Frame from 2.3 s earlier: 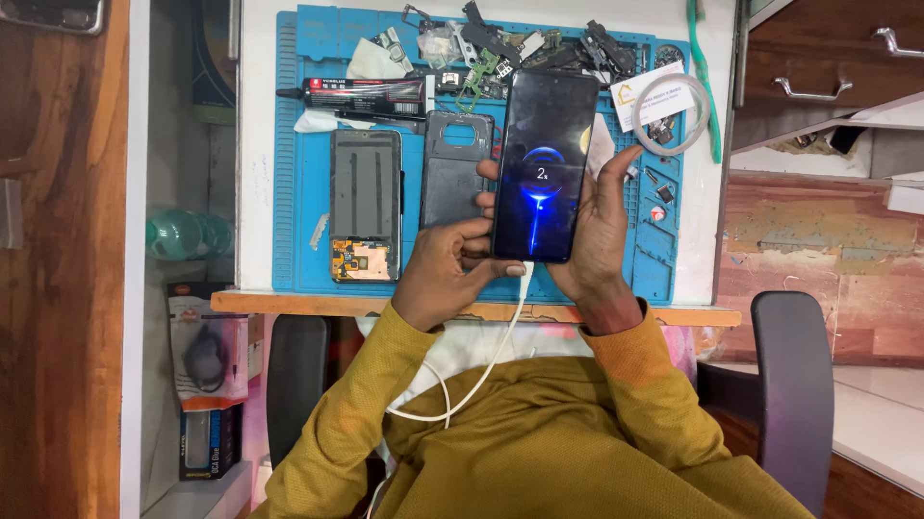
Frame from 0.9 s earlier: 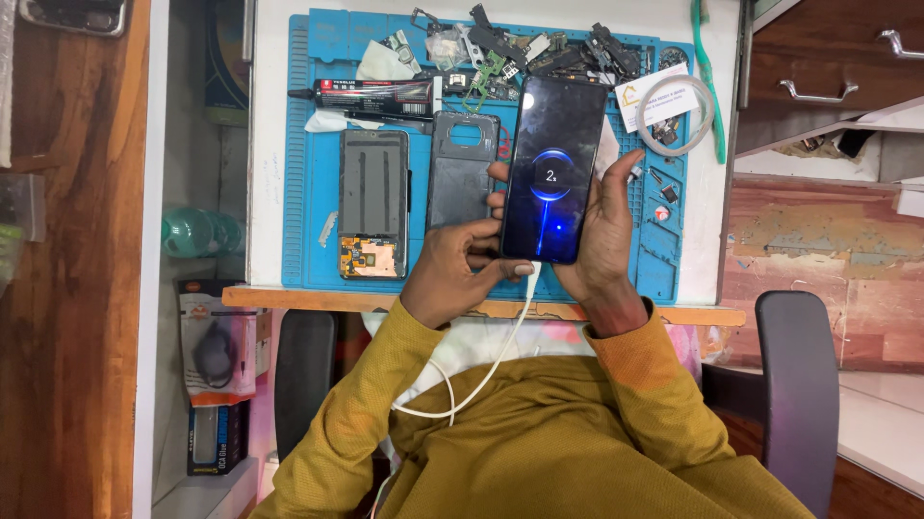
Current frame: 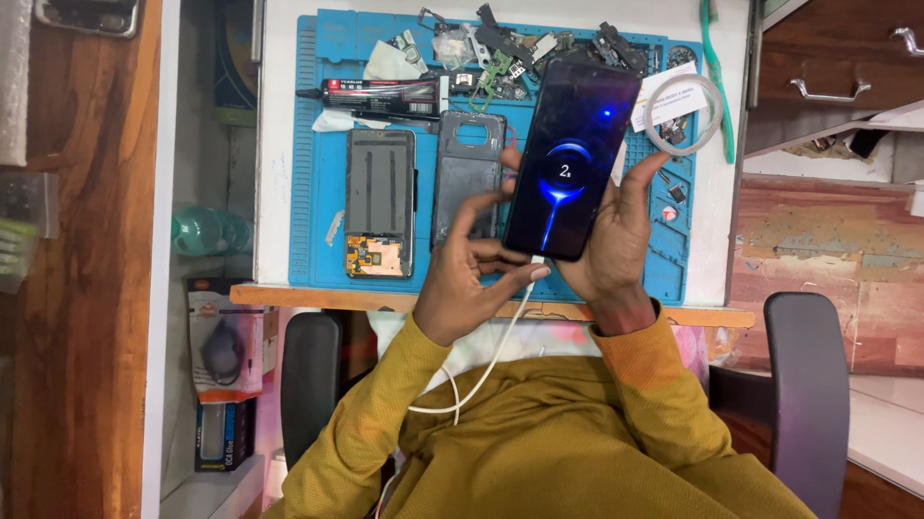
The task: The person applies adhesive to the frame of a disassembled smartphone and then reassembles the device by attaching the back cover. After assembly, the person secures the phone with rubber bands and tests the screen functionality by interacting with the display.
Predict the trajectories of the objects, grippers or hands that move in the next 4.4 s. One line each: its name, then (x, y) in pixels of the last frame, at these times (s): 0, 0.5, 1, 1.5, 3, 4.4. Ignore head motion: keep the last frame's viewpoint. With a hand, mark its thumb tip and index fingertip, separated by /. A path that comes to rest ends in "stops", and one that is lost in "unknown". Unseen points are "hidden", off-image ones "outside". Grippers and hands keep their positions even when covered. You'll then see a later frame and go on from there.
black smartphone: (570, 160) (565, 162) (578, 167) (568, 202) (551, 246) (565, 259)
black phone back cover: (468, 177) (468, 177) (468, 177) (468, 177) (482, 180) (345, 165)
black and red glue tube: (383, 95) (383, 95) (383, 95) (383, 95) (383, 95) (417, 104)
white charging cable: (489, 368) (488, 370) (497, 371) (518, 399) (514, 420) (514, 420)
left hand: (544, 271)/(507, 193) (537, 273)/(476, 179) (512, 249)/(451, 181) (451, 209)/(438, 178) (522, 253)/(492, 149) (299, 172)/(344, 123)
right hand: (668, 157)/(544, 140) (655, 171)/(526, 151) (679, 180)/(550, 142) (572, 218)/(566, 173) (532, 259)/(579, 192) (419, 133)/(422, 67)

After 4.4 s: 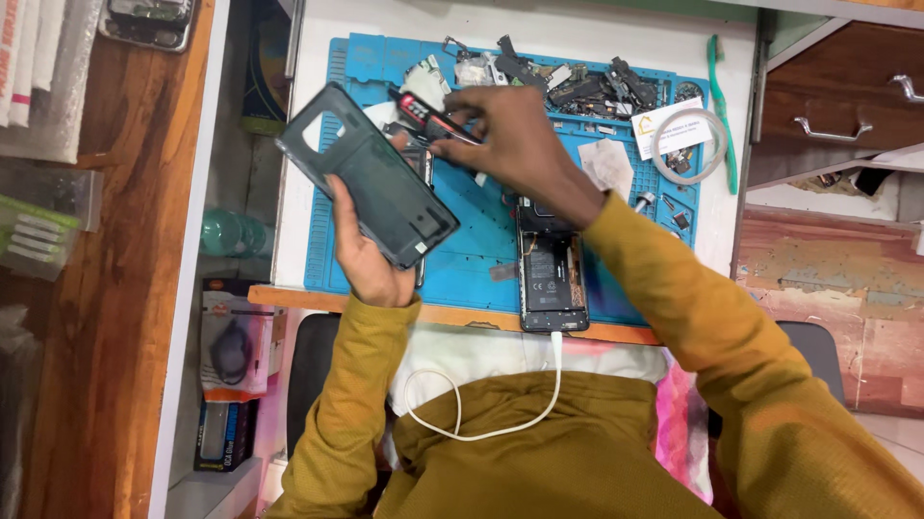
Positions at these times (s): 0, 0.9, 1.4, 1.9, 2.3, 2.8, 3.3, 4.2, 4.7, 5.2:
black phone back cover: (370, 176) (422, 136) (508, 192) (525, 242) (517, 245) (515, 244) stops
black and red glue tube: (440, 123) (610, 186) (677, 200) (608, 242) (590, 240) (580, 245) (595, 246) (623, 238) (630, 236) (633, 235)
left hand: (328, 180)/(371, 138) (381, 127)/(416, 94) (492, 184)/(514, 127) (457, 214)/(515, 149) (451, 216)/(511, 153) (453, 222)/(505, 155) (453, 222)/(501, 154) (455, 233)/(498, 153) (455, 229)/(497, 151) (452, 229)/(494, 146)
right hand: (440, 149)/(445, 89) (616, 196)/(623, 166) (744, 179)/(679, 170) (629, 252)/(609, 207) (616, 252)/(600, 210) (612, 258)/(595, 222) (622, 255)/(613, 220) (657, 239)/(636, 213) (657, 240)/(639, 215) (663, 237)/(644, 213)

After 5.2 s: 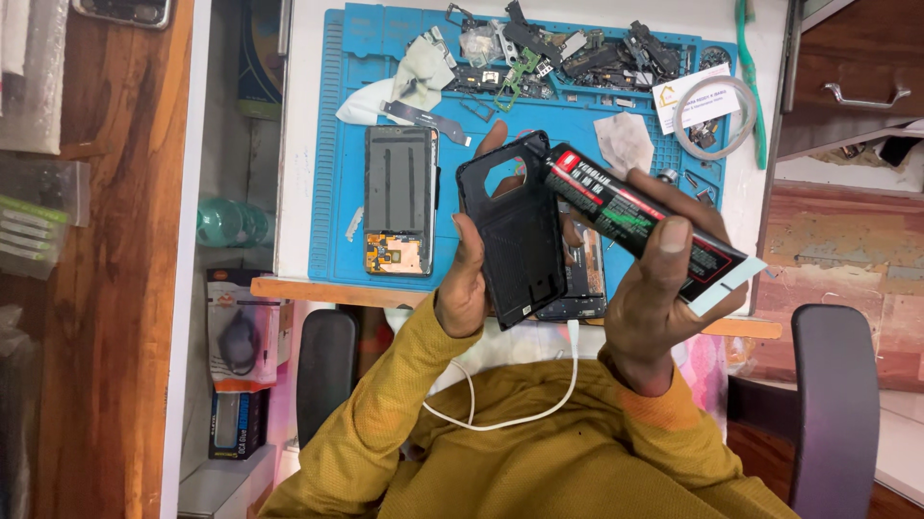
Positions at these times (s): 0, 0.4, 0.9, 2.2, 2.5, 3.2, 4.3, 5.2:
black phone back cover: (513, 231) (512, 232) (512, 232) (507, 226) (502, 227) (480, 214) stops
black and red glue tube: (648, 226) (649, 227) (660, 226) (659, 234) (652, 243) (600, 227) (591, 221) (588, 231)
left hand: (451, 221)/(494, 129) (453, 222)/(495, 132) (452, 225)/(499, 129) (452, 229)/(501, 136) (449, 226)/(493, 127) (418, 193)/(458, 119) (418, 189)/(457, 111) (416, 185)/(454, 109)
right hand: (678, 225)/(656, 198) (678, 226)/(657, 195) (687, 227)/(672, 191) (682, 235)/(664, 205) (675, 238)/(657, 211) (604, 213)/(597, 187) (594, 210)/(592, 179) (587, 223)/(591, 196)

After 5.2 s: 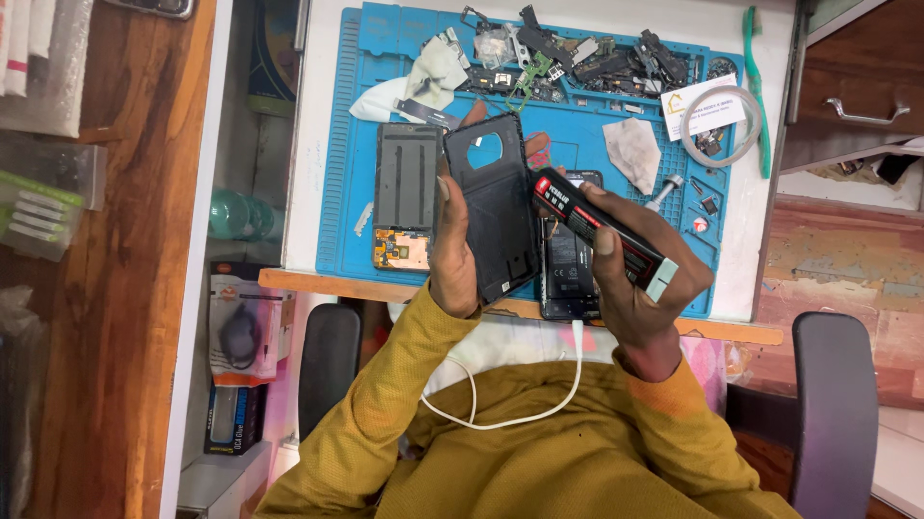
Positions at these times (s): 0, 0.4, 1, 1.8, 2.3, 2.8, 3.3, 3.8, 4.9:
black phone back cover: (492, 209) (489, 207) (489, 206) (485, 206) (484, 204) (480, 202) (476, 198) (471, 197) (452, 187)
black and red glue tube: (602, 231) (611, 244) (603, 249) (600, 253) (598, 256) (597, 266) (590, 263) (590, 272) (585, 279)
left hand: (436, 178)/(474, 105) (427, 177)/(468, 109) (431, 179)/(476, 112) (427, 179)/(471, 109) (429, 174)/(472, 113) (426, 175)/(464, 105) (417, 180)/(459, 109) (410, 172)/(448, 103) (383, 165)/(422, 98)
right hand: (602, 222)/(606, 197) (616, 239)/(615, 207) (600, 242)/(606, 216) (596, 248)/(603, 221) (594, 252)/(598, 222) (594, 254)/(597, 232) (588, 257)/(592, 229) (584, 258)/(587, 236) (578, 268)/(583, 243)

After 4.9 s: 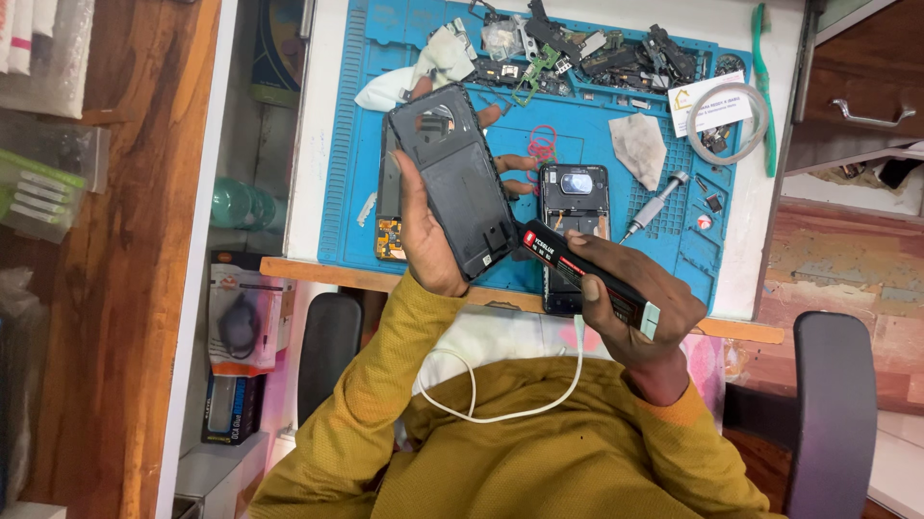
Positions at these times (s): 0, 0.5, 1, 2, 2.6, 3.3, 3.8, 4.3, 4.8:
black phone back cover: (455, 180) (438, 168) (421, 169) (410, 160) stops
black and red glue tube: (588, 275) (574, 268) (571, 281) (569, 279) (578, 278) (566, 286) (548, 295) (534, 303) (531, 304)
left hand: (386, 156)/(426, 90) (364, 147)/(403, 80) (344, 148)/(378, 75) (325, 153)/(356, 80) (322, 157)/(350, 82) (323, 159)/(350, 84) (326, 159)/(349, 84) (326, 160)/(346, 80) (327, 156)/(351, 86)
right hand: (581, 264)/(586, 239) (569, 260)/(575, 235) (564, 268)/(569, 242) (563, 270)/(568, 245) (574, 269)/(576, 241) (562, 281)/(565, 253) (546, 289)/(547, 259) (533, 297)/(533, 267) (530, 296)/(530, 269)

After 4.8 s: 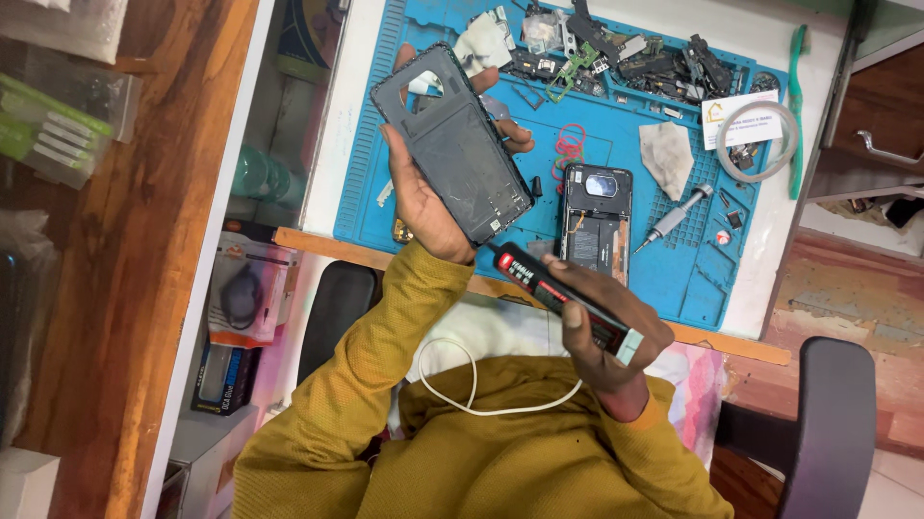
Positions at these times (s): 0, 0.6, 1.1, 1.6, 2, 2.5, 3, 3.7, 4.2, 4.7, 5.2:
black phone back cover: (452, 144) (453, 144) (523, 184) (535, 189) (533, 188) (531, 187) (528, 187) (518, 181) (519, 182) (516, 176) (514, 174)
black and red glue tube: (566, 300) (567, 299) (618, 183) (608, 178) (610, 185) (605, 191) (600, 203) (585, 203) (583, 192) (585, 201) (579, 200)
left hand: (376, 130)/(407, 61) (375, 128)/(406, 57) (457, 123)/(530, 71) (474, 132)/(541, 89) (474, 133)/(539, 98) (474, 126)/(541, 83) (471, 122)/(537, 79) (459, 118)/(528, 70) (463, 117)/(531, 74) (459, 113)/(524, 75) (459, 111)/(525, 77)
right hand: (567, 291)/(567, 265) (569, 293)/(569, 264) (626, 190)/(626, 144) (615, 182)/(609, 147) (621, 184)/(604, 158) (612, 189)/(600, 155) (605, 190)/(595, 163) (590, 193)/(578, 167) (586, 180)/(575, 154) (585, 182)/(572, 165) (581, 187)/(569, 167)

